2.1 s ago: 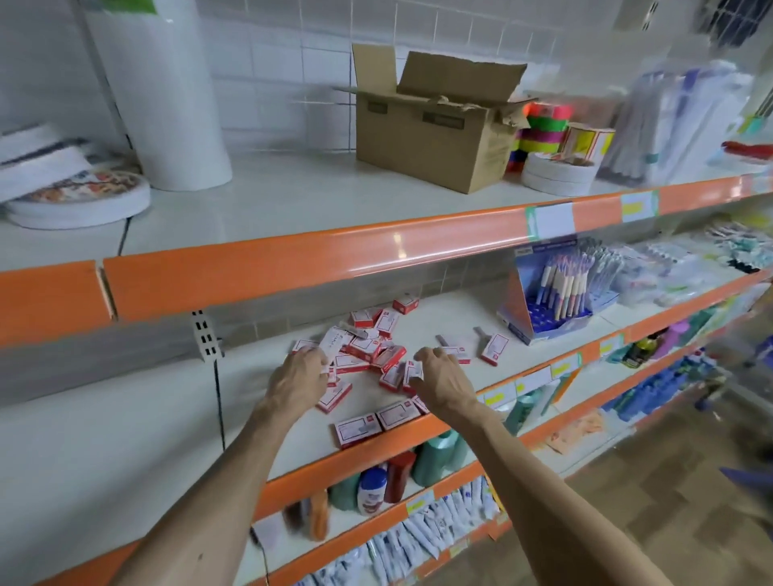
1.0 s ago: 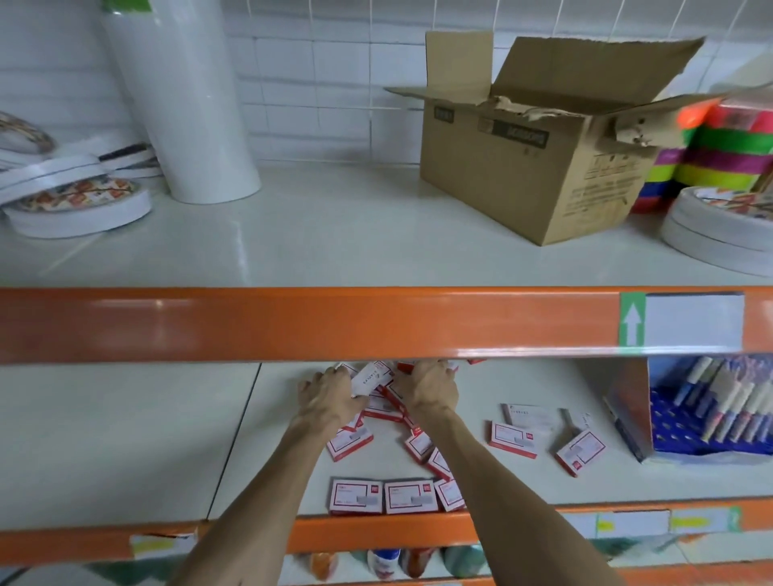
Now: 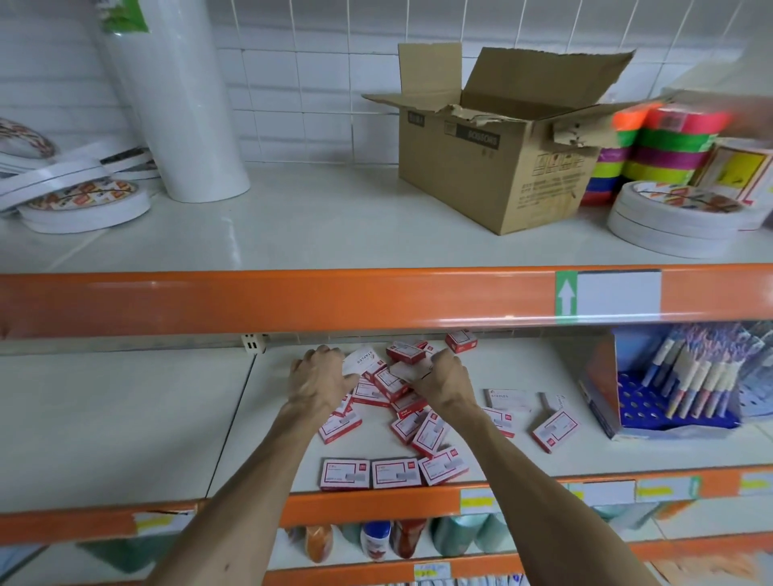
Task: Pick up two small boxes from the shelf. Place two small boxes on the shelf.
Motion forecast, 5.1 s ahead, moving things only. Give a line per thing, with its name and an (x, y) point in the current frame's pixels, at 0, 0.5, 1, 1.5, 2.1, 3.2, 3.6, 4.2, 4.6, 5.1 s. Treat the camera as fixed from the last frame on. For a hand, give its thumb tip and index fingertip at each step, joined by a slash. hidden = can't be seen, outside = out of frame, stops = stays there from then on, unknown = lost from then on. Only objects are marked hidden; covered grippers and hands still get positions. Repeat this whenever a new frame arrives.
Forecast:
small white staples box: (361, 361) (268, 389) outside outside outside outside outside outside outside hidden
small white staples box: (412, 370) (350, 385) (24, 486) outside outside outside outside outside outside outside
left hand: (357, 373)/(340, 361) (260, 402)/(247, 393) outside outside outside outside outside outside outside outside
right hand: (420, 376)/(434, 370) (362, 402)/(369, 392) (27, 498)/(83, 453) outside outside outside outside outside outside outside

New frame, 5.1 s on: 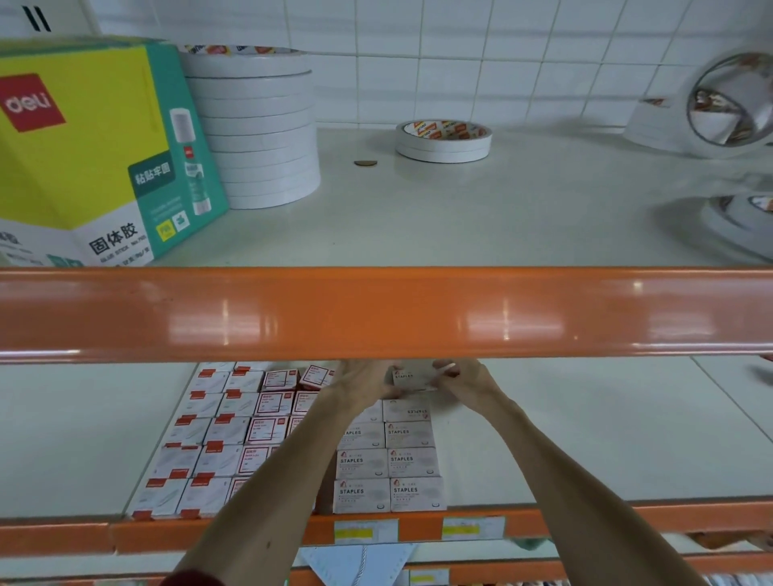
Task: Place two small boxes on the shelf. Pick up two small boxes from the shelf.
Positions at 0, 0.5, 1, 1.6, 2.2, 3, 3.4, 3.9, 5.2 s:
left hand: (406, 392)/(401, 363) (396, 386)/(403, 364) (394, 387)/(400, 364) (357, 377)/(393, 351) (359, 384)/(360, 357) (349, 384)/(358, 375) (343, 384)/(361, 366) (483, 390)/(492, 375) outside
right hand: (431, 379)/(435, 369) (442, 380)/(437, 369) (446, 380)/(436, 387) (437, 388)/(420, 356) (438, 383)/(431, 363) (435, 383)/(414, 375) (442, 397)/(422, 364) (589, 432)/(602, 405) outside

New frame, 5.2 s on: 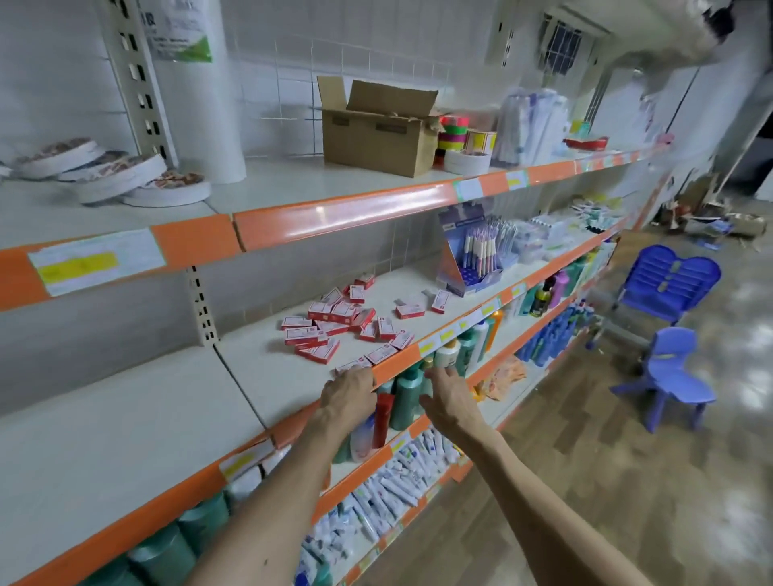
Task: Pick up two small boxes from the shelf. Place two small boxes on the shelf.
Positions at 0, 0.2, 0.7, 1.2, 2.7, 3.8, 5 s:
small white staples box: (408, 301) (408, 301) (408, 301) (408, 301) (414, 282) outside outside
small white staples box: hidden hidden (431, 290) (431, 290) (427, 278) (116, 493) outside
left hand: (368, 387)/(371, 380) (390, 357)/(391, 351) (388, 335)/(389, 328) (422, 306)/(417, 302) (417, 285)/(405, 276) outside outside
right hand: (430, 392)/(431, 377) (448, 359)/(444, 344) (440, 333)/(436, 323) (461, 295)/(465, 289) (438, 280)/(436, 270) (155, 474)/(129, 460) outside

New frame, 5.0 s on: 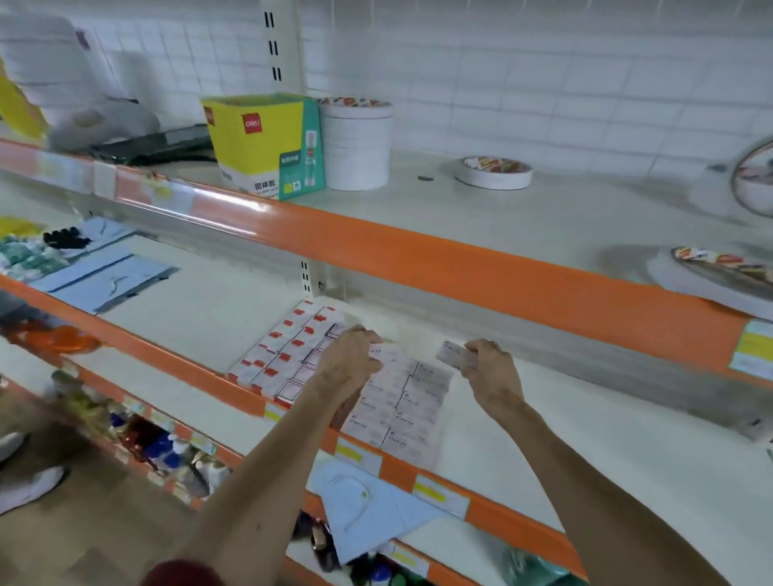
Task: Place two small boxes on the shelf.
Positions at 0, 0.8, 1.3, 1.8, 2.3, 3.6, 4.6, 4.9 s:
small white staples box: (384, 354) (402, 340) (412, 349) stops
small white staples box: (457, 355) (442, 351) (437, 356) (434, 358) (440, 353) (433, 357) stops
left hand: (380, 361)/(379, 336) (398, 345)/(404, 326) (406, 343)/(411, 331) (394, 342)/(413, 340) (386, 333)/(397, 330) (383, 355)/(386, 356) (390, 351)/(388, 348) (383, 351)/(394, 348)
right hand: (471, 367)/(470, 346) (461, 363)/(457, 346) (453, 359)/(446, 351) (459, 371)/(452, 346) (450, 364)/(456, 358) (455, 378)/(451, 379) (455, 383)/(446, 378) (453, 376)/(443, 377)

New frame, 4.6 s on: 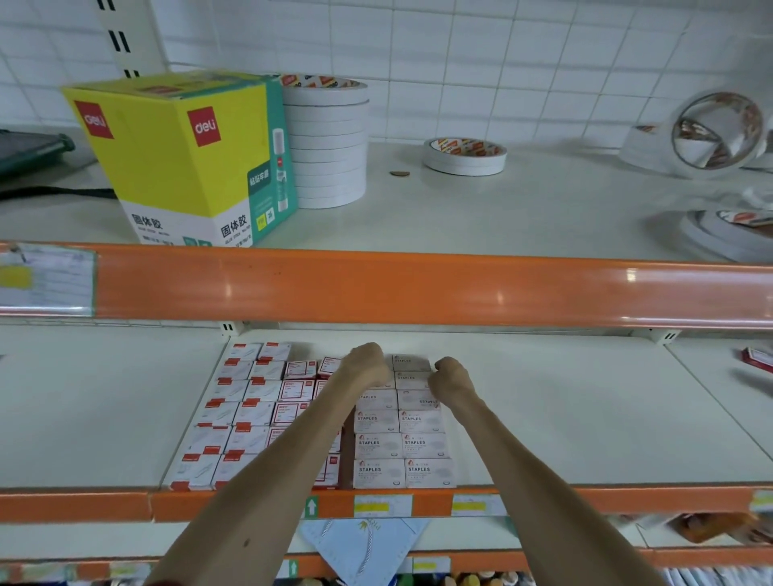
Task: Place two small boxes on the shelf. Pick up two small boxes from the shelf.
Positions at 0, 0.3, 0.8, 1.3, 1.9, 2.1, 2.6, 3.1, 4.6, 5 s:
left hand: (372, 373)/(374, 373) (363, 376)/(372, 368) (350, 357)/(334, 348) (353, 356)/(337, 351) (572, 395)/(574, 379) (719, 458)/(723, 443) outside outside outside (762, 481)/(741, 445)
right hand: (446, 381)/(439, 381) (440, 374)/(433, 380) (436, 380)/(431, 375) (434, 377)/(429, 355) (658, 428)/(671, 399) outside outside outside outside outside

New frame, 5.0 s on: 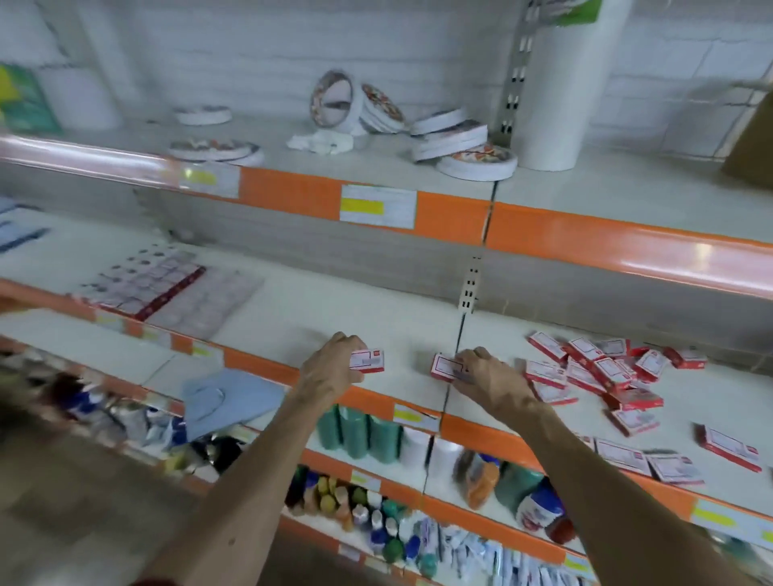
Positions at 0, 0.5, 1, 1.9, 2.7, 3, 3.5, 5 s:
small red and white box: (366, 360) (183, 351) (188, 292) (151, 303) (130, 311) (130, 311) hidden hidden
small red and white box: (448, 367) (266, 354) (251, 303) (234, 334) (221, 337) (216, 338) hidden hidden
left hand: (360, 377)/(364, 352) (197, 367)/(209, 347) (213, 315)/(222, 295) (215, 332)/(228, 321) (230, 325)/(245, 318) (327, 382)/(341, 379) (545, 543)/(561, 537) (722, 448)/(727, 417)
right hand: (455, 379)/(459, 361) (276, 359)/(283, 346) (261, 312)/(276, 285) (247, 346)/(255, 335) (264, 351)/(282, 330) (373, 441)/(400, 426) outside outside

